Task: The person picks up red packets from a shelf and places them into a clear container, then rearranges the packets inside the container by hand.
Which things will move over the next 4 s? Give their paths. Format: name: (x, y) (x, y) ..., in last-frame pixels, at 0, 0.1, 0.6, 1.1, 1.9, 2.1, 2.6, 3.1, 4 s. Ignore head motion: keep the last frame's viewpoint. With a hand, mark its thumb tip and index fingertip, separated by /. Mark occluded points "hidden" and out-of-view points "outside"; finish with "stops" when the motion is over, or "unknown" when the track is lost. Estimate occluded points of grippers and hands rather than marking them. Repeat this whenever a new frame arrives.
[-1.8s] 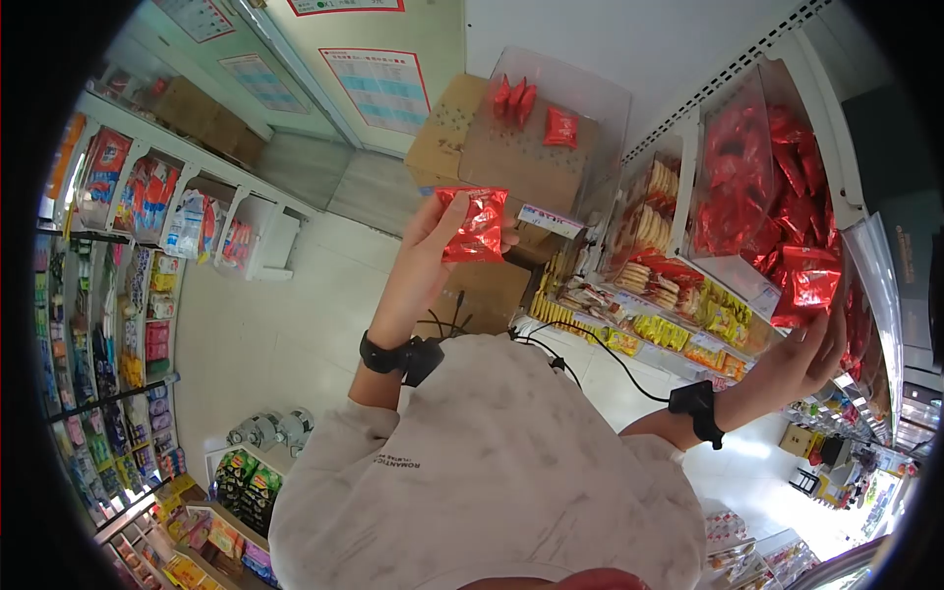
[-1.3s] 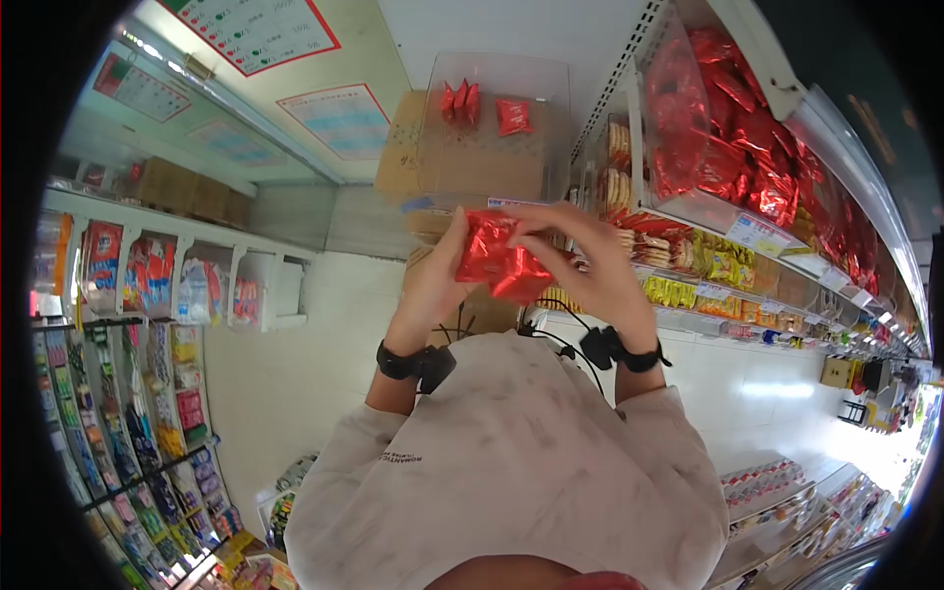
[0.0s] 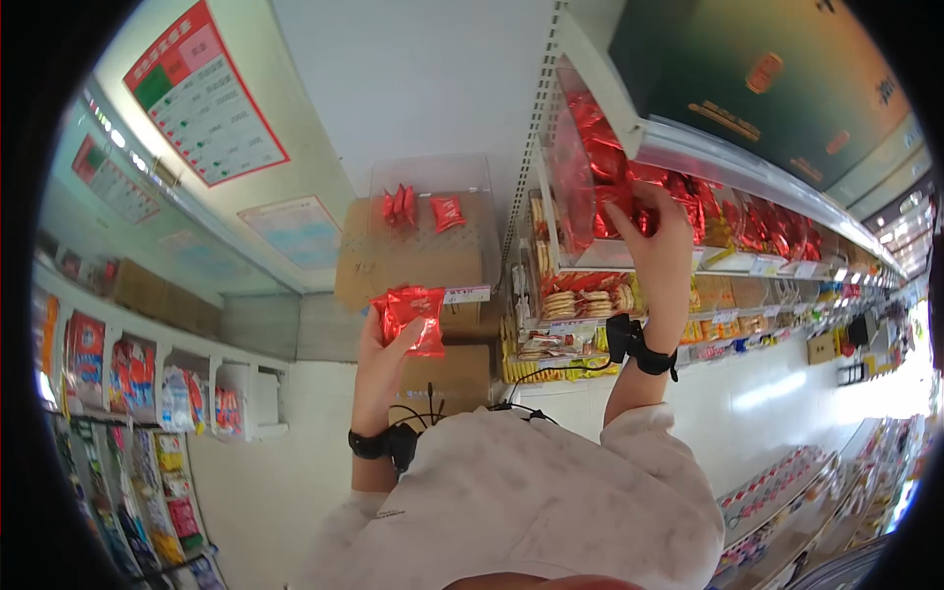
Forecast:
bunch of red snack packets: (411, 319) (408, 319) (374, 324) (382, 315) (373, 306) (371, 314) (390, 311) (389, 311) (382, 301)
red snack packet: (637, 215) (634, 211) (628, 213) (523, 325) (378, 300) hidden hidden hidden hidden
red snack packet: hidden hidden hidden hidden hidden (682, 217) (676, 217) (676, 223) (401, 294)
left hand: (417, 319)/(405, 287) (413, 319)/(401, 287) (373, 321)/(361, 294) (369, 306)/(368, 286) (383, 313)/(360, 287) (366, 313)/(356, 294) (387, 308)/(375, 291) (391, 308)/(378, 292) (395, 310)/(358, 286)
right hand: (615, 207)/(636, 191) (614, 208)/(640, 183) (617, 213)/(635, 178) (541, 310)/(550, 254) (402, 329)/(407, 300) (434, 329)/(434, 302) (689, 222)/(708, 212) (675, 253)/(714, 235) (411, 318)/(412, 276)

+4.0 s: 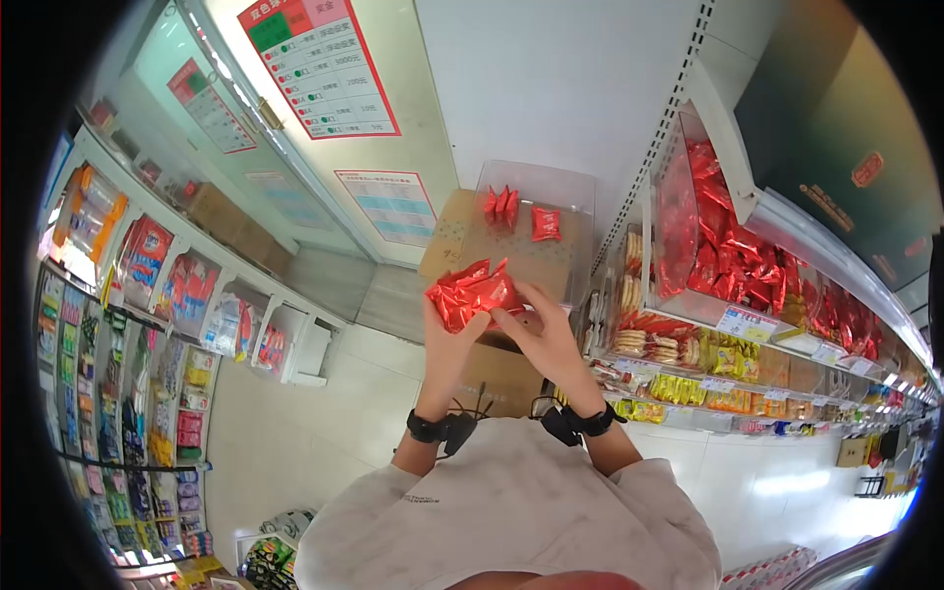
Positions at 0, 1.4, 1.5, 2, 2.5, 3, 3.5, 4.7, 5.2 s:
bunch of red snack packets: (472, 294) (517, 268) (519, 269) (511, 284) (533, 286) (543, 296) (521, 302) (469, 295) (481, 301)
left hand: (483, 306)/(450, 273) (514, 270)/(503, 254) (504, 269)/(498, 253) (487, 269)/(482, 262) (526, 298)/(521, 277) (532, 309)/(528, 286) (500, 291)/(502, 278) (471, 285)/(464, 269) (451, 295)/(477, 275)
right hand: (496, 317)/(507, 278) (518, 283)/(524, 273) (521, 281)/(526, 272) (531, 273)/(529, 270) (562, 266)/(555, 265) (577, 269)/(564, 271) (590, 267)/(577, 268) (531, 296)/(531, 285) (500, 311)/(510, 287)

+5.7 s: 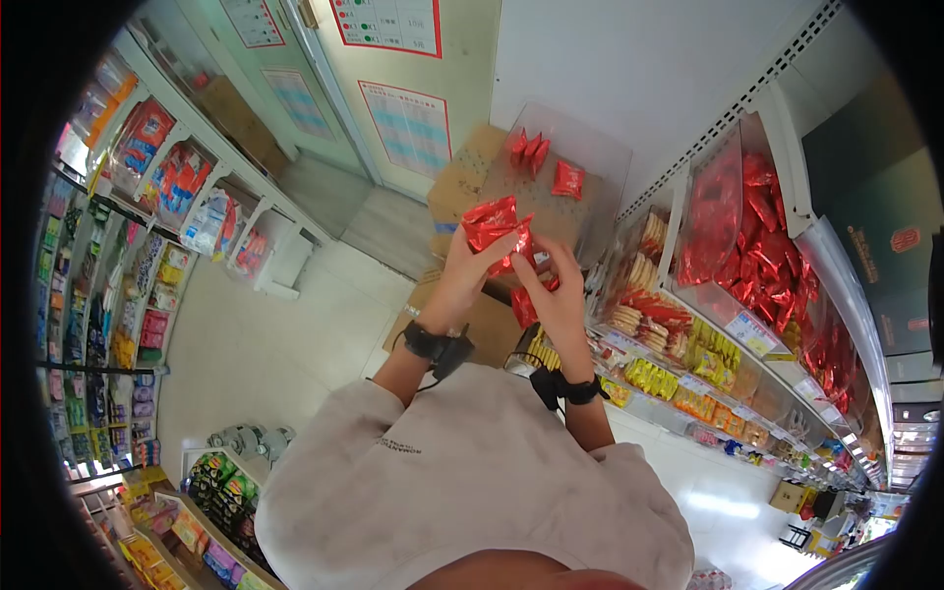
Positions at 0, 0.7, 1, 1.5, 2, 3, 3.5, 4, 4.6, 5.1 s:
bunch of red snack packets: (497, 235) (519, 256) (528, 254) (514, 235) (505, 237) (544, 211) (548, 183) (571, 203) (576, 270) (563, 287)
left hand: (510, 234)/(499, 206) (517, 244)/(508, 221) (524, 242)/(514, 219) (511, 230)/(496, 211) (510, 229)/(493, 203) (536, 193)/(542, 187) (544, 167)/(553, 160) (559, 149)/(571, 167) (572, 197)/(585, 182) (549, 194)/(565, 184)
right hand: (517, 262)/(530, 237) (570, 252)/(586, 227) (577, 249)/(585, 235) (562, 240)/(563, 228) (531, 249)/(538, 237) (542, 223)/(565, 197) (538, 188)/(554, 173) (566, 203)/(579, 197) (574, 278)/(591, 260) (560, 297)/(575, 276)

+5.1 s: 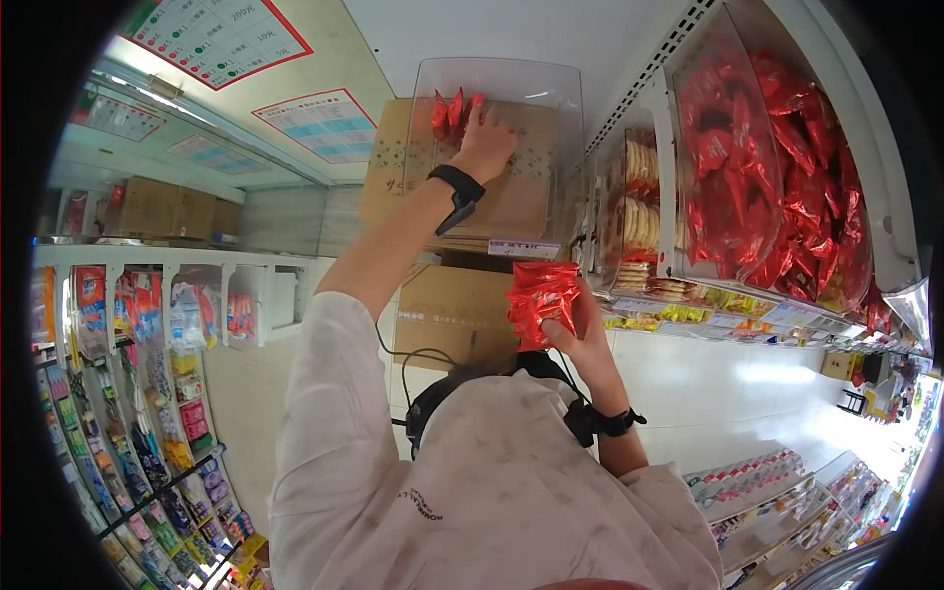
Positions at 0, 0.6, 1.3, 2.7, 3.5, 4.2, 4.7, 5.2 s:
bunch of red snack packets: (543, 302) (532, 294) (536, 295) (577, 292) (586, 322) (511, 329) (497, 316) (565, 319)
clear plastic container: (493, 155) (493, 155) (493, 155) (488, 174) (451, 195) (447, 183) (470, 162) (470, 162)
red snack packet: (438, 115) (433, 115) (421, 212) stops
red snack packet: (456, 112) (452, 103) (458, 132) (411, 162) stops
red snack packet: (475, 109) hidden hidden (449, 171) stops
left hand: (495, 156)/(510, 135) (484, 140)/(482, 120) (500, 166)/(501, 121) (409, 204)/(408, 172) (377, 237)/(376, 211) (377, 216)/(372, 182) (387, 168)/(382, 145) (457, 152)/(450, 117)
right hand: (541, 323)/(554, 277) (529, 313)/(545, 267) (536, 313)/(550, 270) (577, 304)/(587, 274) (592, 342)/(601, 299) (508, 343)/(527, 307) (494, 340)/(513, 283) (563, 346)/(579, 281)

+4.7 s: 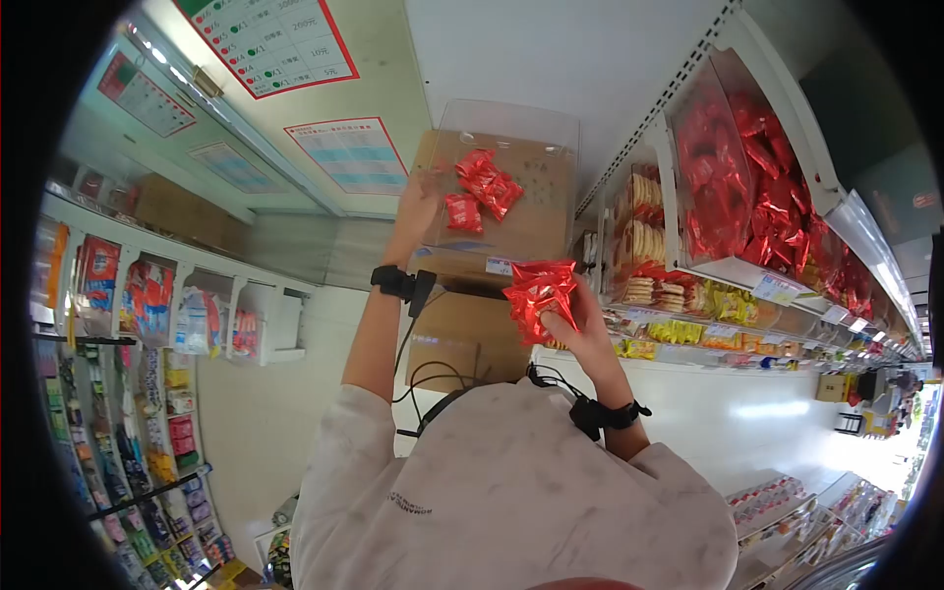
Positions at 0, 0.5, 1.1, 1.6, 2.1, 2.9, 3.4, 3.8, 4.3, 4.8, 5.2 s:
bunch of red snack packets: (541, 298) (596, 301) (617, 311) (620, 329) (626, 306) (491, 155) (490, 152) (483, 140) (486, 146) (476, 146) (470, 143)
red snack packet: (475, 165) (475, 165) (496, 178) (485, 175) (509, 205) hidden hidden hidden hidden hidden hidden
left hand: (434, 183)/(429, 163) (491, 177)/(487, 147) (490, 196)/(480, 166) (488, 195)/(482, 174) (497, 186)/(499, 181) (445, 177)/(446, 157) (487, 147)/(482, 142) (482, 147)/(480, 142) (468, 159)/(472, 146) (489, 177)/(500, 142) (472, 171)/(493, 144)
right hand: (540, 316)/(553, 273) (597, 321)/(604, 273) (619, 328)/(624, 292) (625, 342)/(627, 306) (651, 316)/(627, 281) (484, 163)/(504, 147) (476, 164)/(484, 161) (478, 154)/(496, 151) (489, 151)/(495, 147) (494, 149)/(499, 149) (492, 194)/(506, 174)

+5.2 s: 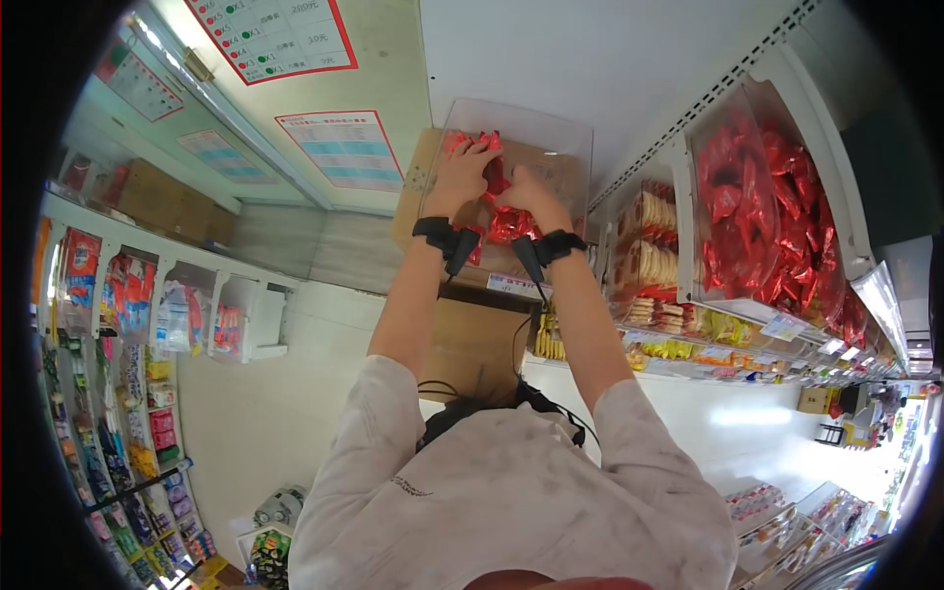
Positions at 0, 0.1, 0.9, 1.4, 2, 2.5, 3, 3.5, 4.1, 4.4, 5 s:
left hand: (475, 177)/(500, 150) (480, 175)/(501, 149) (500, 164)/(499, 153) (500, 172)/(497, 161) (499, 168)/(497, 159) (497, 166)/(496, 155) (503, 159)/(493, 155) (493, 145)/(487, 147) (492, 152)/(492, 144) (492, 168)/(496, 150) (521, 177)/(502, 146)
right hand: (496, 204)/(511, 183) (503, 202)/(518, 179) (515, 198)/(538, 160) (533, 172)/(557, 148) (532, 172)/(539, 158) (517, 179)/(528, 160) (529, 157)/(543, 156) (516, 160)/(527, 173) (523, 162)/(541, 158) (523, 169)/(545, 162) (551, 162)/(558, 161)

